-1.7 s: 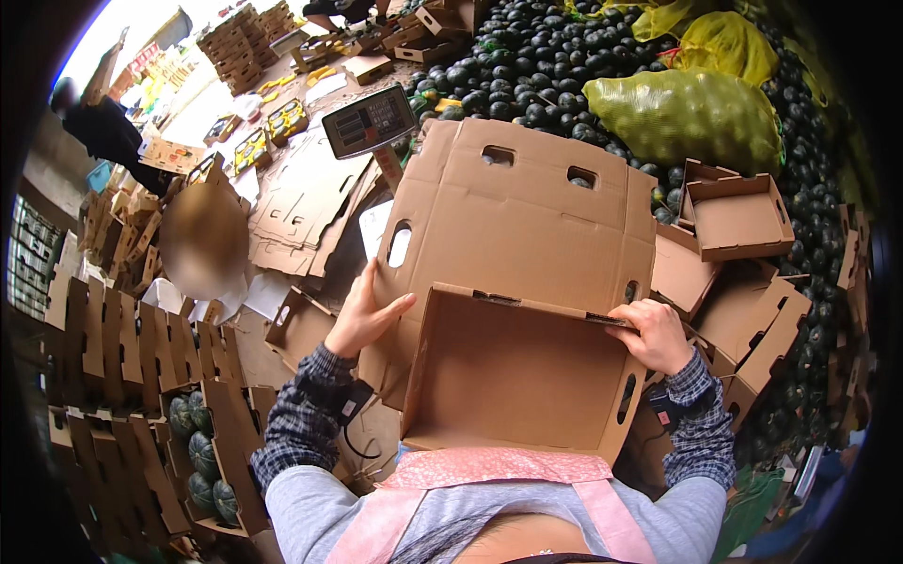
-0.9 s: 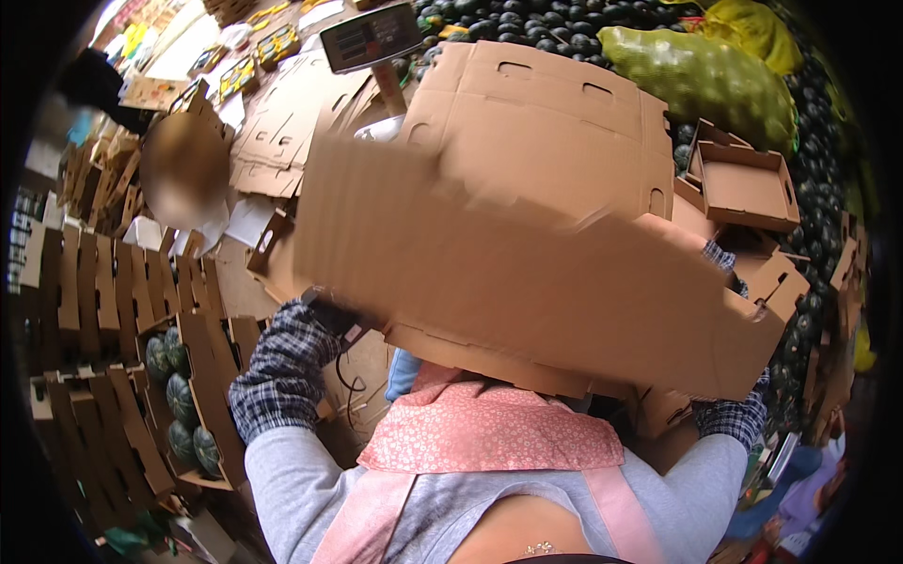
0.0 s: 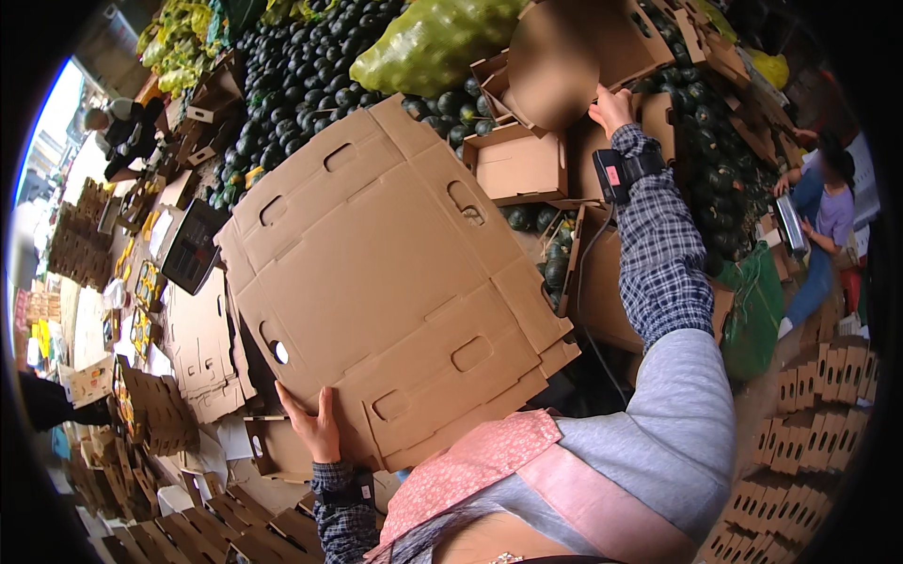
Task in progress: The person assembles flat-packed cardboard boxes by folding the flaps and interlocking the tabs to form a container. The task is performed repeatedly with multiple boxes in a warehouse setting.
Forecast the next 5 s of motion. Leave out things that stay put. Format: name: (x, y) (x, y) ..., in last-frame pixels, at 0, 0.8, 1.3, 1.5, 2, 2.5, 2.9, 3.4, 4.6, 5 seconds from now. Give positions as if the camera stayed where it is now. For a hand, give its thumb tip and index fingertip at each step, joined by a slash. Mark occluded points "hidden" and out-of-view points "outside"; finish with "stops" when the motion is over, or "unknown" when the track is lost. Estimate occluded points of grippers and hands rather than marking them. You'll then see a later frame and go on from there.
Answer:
brown cardboard tray box: (618, 42) (605, 61) stops
brown cardboard tray box: (388, 282) (296, 353) (319, 399) (318, 425) (387, 354) (432, 338) (416, 340) (395, 329) (341, 324) (449, 331)
left hand: (325, 389)/(277, 378) (325, 418)/(271, 401) (267, 401)/(277, 406) (336, 439)/(318, 450) (387, 511)/(364, 460) (369, 488)/(368, 462) (382, 484)/(361, 464) (407, 445)/(376, 411) (331, 375)/(298, 357) (357, 392)/(342, 327)
right hand: (593, 81)/(610, 91) (523, 281)/(511, 208) (501, 257)/(516, 259) (522, 298)/(525, 289) (555, 352)/(521, 312) (630, 297)/(601, 263) (579, 361)/(562, 358) (512, 387)/(499, 344) (508, 264)/(488, 217) (475, 326)/(441, 270)

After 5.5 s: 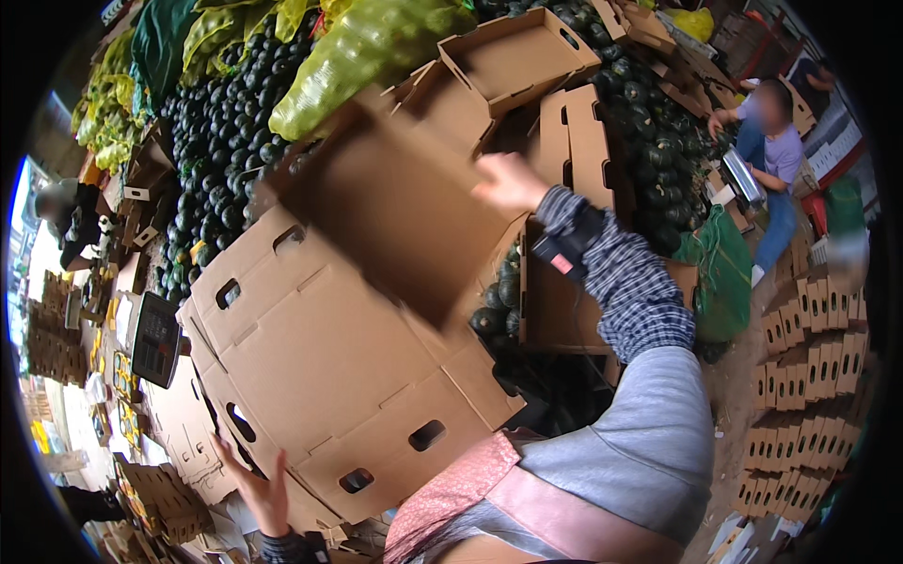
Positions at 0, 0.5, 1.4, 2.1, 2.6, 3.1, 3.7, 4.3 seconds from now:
brown cardboard tray box: (388, 204) (444, 176) stops
brown cardboard tray box: (332, 360) (344, 354) (328, 391) (337, 387) (305, 400) (328, 430) (348, 452) (348, 452)
thin cardboard strip: hidden hidden hidden hidden hidden hidden (362, 495) (313, 416)
left hand: (278, 453)/(213, 435) (297, 464)/(250, 453) (320, 510)/(284, 475) (281, 466)/(271, 454) (367, 547)/(330, 508) (375, 498)/(355, 479) (334, 464)/(323, 479) (325, 454)/(316, 456)
right hand: (476, 191)/(479, 176) (420, 339)/(448, 296) (449, 319)/(429, 294) (452, 276)/(466, 288) (504, 386)/(460, 376) (479, 386)/(462, 344) (425, 390)/(420, 373) (365, 316)/(367, 315)

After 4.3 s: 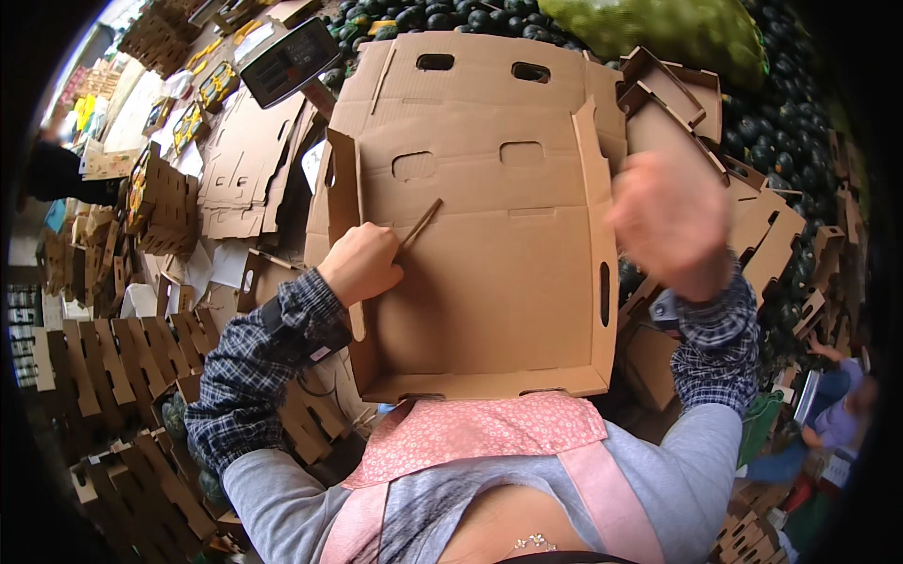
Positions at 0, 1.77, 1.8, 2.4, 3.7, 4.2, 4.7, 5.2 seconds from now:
brown cardboard tray box: (487, 289) (500, 294) (498, 293) (505, 287) (491, 309) (478, 292) (490, 310) (496, 324)
thin cardboard strip: (419, 227) (573, 183) (573, 183) (573, 183) (531, 240) hidden hidden hidden
left hand: (390, 268)/(377, 263) (354, 221)/(358, 206) (354, 222)/(358, 207) (346, 228)/(352, 206) (390, 236)/(363, 169) (381, 232)/(365, 179) (396, 245)/(370, 223) (416, 308)/(448, 228)
right hand: (620, 199)/(632, 202) (577, 174)/(578, 168) (576, 172)/(577, 165) (601, 175)/(606, 170) (574, 269)/(580, 262) (549, 340)/(556, 327) (663, 225)/(600, 209) (568, 291)/(558, 197)

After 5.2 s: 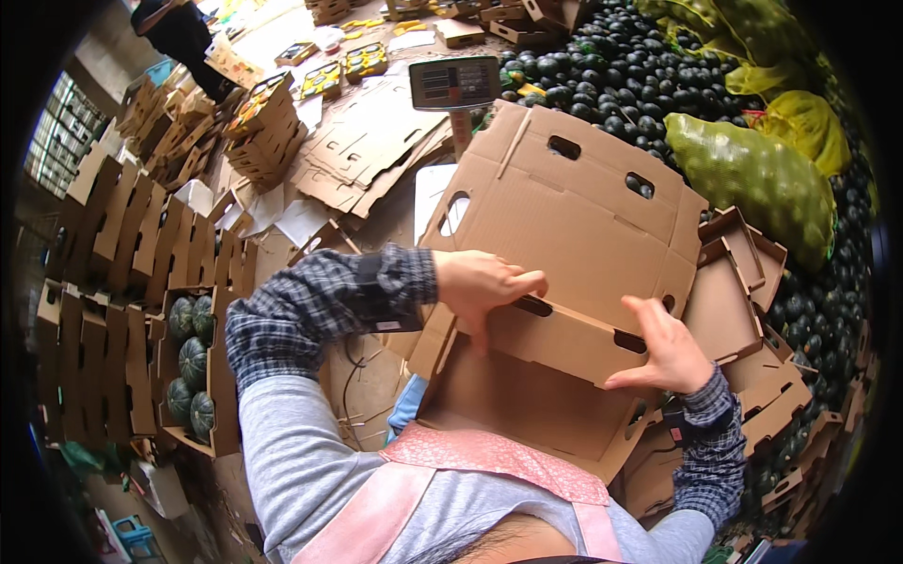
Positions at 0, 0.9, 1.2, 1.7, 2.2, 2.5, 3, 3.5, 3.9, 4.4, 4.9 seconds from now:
brown cardboard tray box: (536, 388) (315, 156) (333, 202) stops
brown cardboard tray box: (571, 233) (548, 257) (552, 271) (540, 281) (543, 289) (544, 288) (540, 296) (537, 320) (546, 347) (541, 336) (532, 364)
left hand: (477, 346)/(535, 292) (292, 183)/(272, 172) (448, 273)/(425, 228) (412, 241)/(407, 246) (433, 311)/(405, 249) (446, 339)/(449, 307) (361, 230)/(377, 246) (347, 312)/(380, 270) (372, 443)/(410, 386) (445, 375)/(458, 358) (434, 434)/(444, 421)
right hand: (609, 382)/(630, 303) (623, 377)/(654, 345) (630, 383)/(661, 344) (607, 380)/(664, 352) (620, 395)/(674, 366) (583, 417)/(631, 340) (692, 350)/(681, 372) (674, 392)/(674, 409) (634, 501)/(625, 444) (603, 427)/(621, 412) (560, 469)/(562, 453)

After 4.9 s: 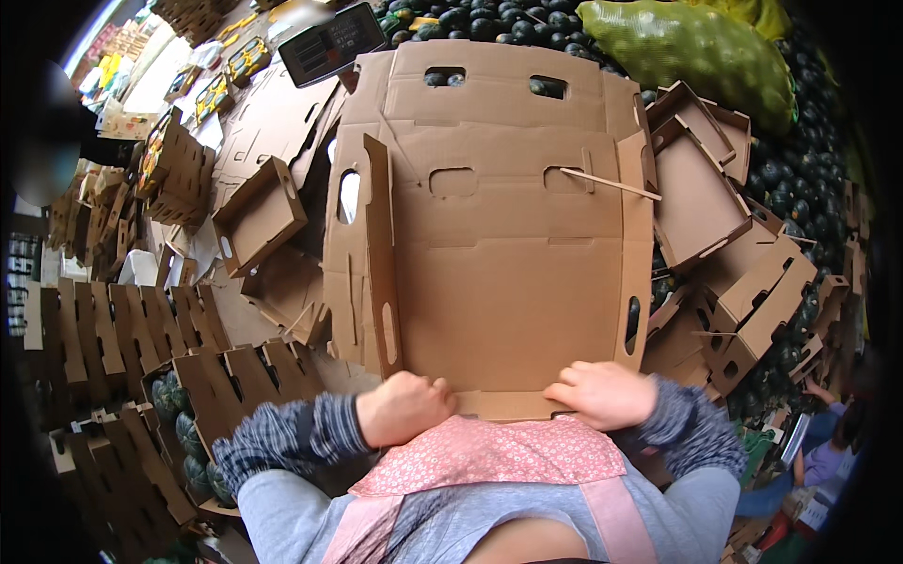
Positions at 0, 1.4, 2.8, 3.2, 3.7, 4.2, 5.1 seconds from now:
brown cardboard tray box: (505, 310) (512, 300) (511, 332) (513, 335) (508, 325) (499, 329) (447, 232)
brown cardboard tray box: (494, 92) (494, 92) (494, 92) (494, 92) (494, 92) (494, 92) (564, 156)
left hand: (430, 419)/(434, 403) (334, 136)/(323, 117) (430, 307)/(440, 226) (466, 295)/(475, 233) (445, 270)/(457, 231) (447, 241)/(462, 225) (314, 288)/(326, 293)
right hand: (571, 415)/(567, 397) (717, 218)/(706, 216) (619, 314)/(621, 247) (589, 308)/(588, 232) (584, 263)/(595, 227) (593, 248)/(586, 234) (580, 312)/(605, 280)

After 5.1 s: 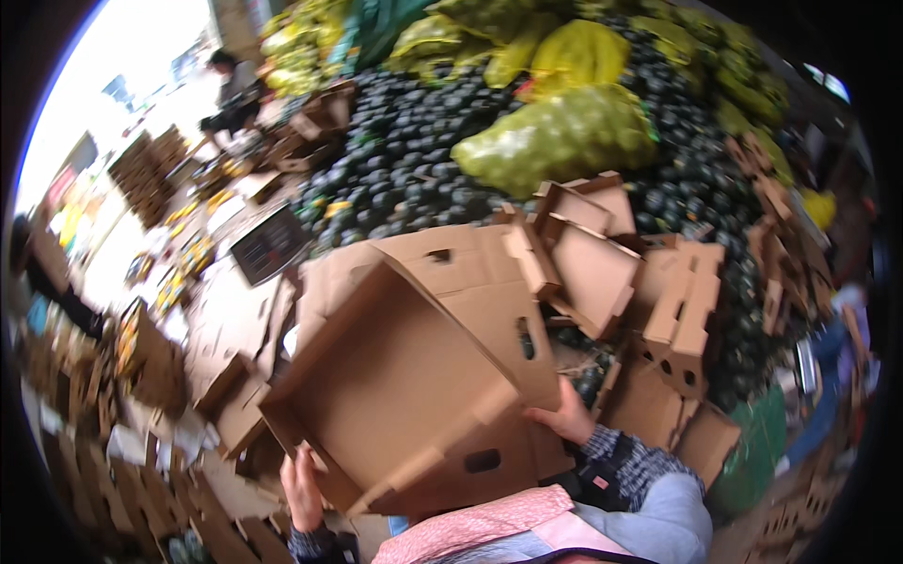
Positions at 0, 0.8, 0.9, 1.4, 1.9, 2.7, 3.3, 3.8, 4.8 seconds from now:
brown cardboard tray box: (395, 388) (239, 394) stops
brown cardboard tray box: (473, 296) (421, 359) (419, 359) (426, 368) (437, 365) (427, 376) (447, 437) (447, 408) (443, 399)
thin cardboard strip: hidden hidden hidden hidden hidden hidden (522, 434) (537, 423) hidden
thin cardboard strip: hidden hidden hidden hidden hidden hidden (431, 366) (431, 366) (430, 390)
left hand: (304, 452)/(315, 456) (325, 415)/(312, 400) (336, 420)/(306, 398) (365, 443)/(322, 424) (376, 415)/(334, 386) (364, 491)/(354, 459) (388, 553)/(390, 529) (425, 505)/(423, 481) (416, 500)/(435, 467)
right hand: (528, 411)/(541, 378) (531, 416)/(544, 376) (529, 419)/(547, 371) (521, 399)/(559, 347) (532, 406)/(568, 359) (538, 418)/(533, 390) (593, 472)/(578, 452) (546, 413)/(544, 404) (460, 377)/(447, 369)

